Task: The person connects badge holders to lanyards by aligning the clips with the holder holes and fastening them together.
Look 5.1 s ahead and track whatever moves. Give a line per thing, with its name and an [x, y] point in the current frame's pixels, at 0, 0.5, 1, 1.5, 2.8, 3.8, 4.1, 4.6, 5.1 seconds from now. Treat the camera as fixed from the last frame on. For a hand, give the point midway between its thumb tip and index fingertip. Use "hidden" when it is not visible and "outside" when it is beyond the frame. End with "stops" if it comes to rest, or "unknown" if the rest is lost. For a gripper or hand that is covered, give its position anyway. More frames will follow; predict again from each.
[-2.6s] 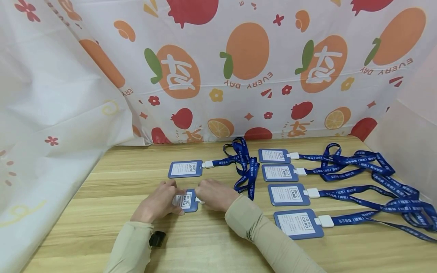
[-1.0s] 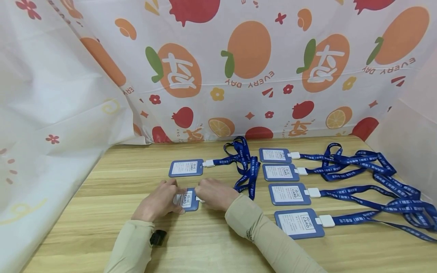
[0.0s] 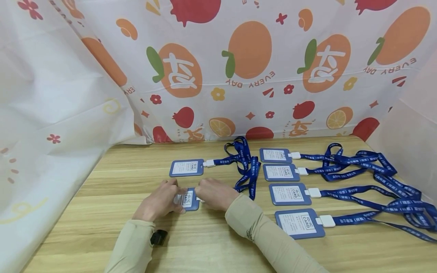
right hand: [187, 199] [187, 199] [187, 199] [187, 199] [187, 200] [191, 201] [192, 200] [198, 197] [204, 197]

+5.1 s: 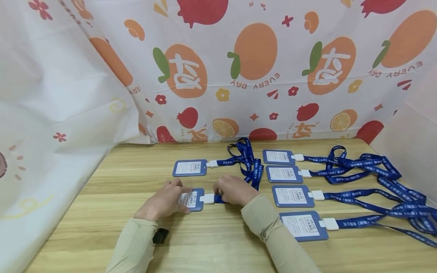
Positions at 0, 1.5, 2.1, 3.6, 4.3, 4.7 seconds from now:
blue lanyard with white clip: [255, 180] [235, 197] stops
left hand: [179, 204] [185, 170] [183, 166] [183, 170] stops
right hand: [207, 198] [205, 174] [202, 170] stops

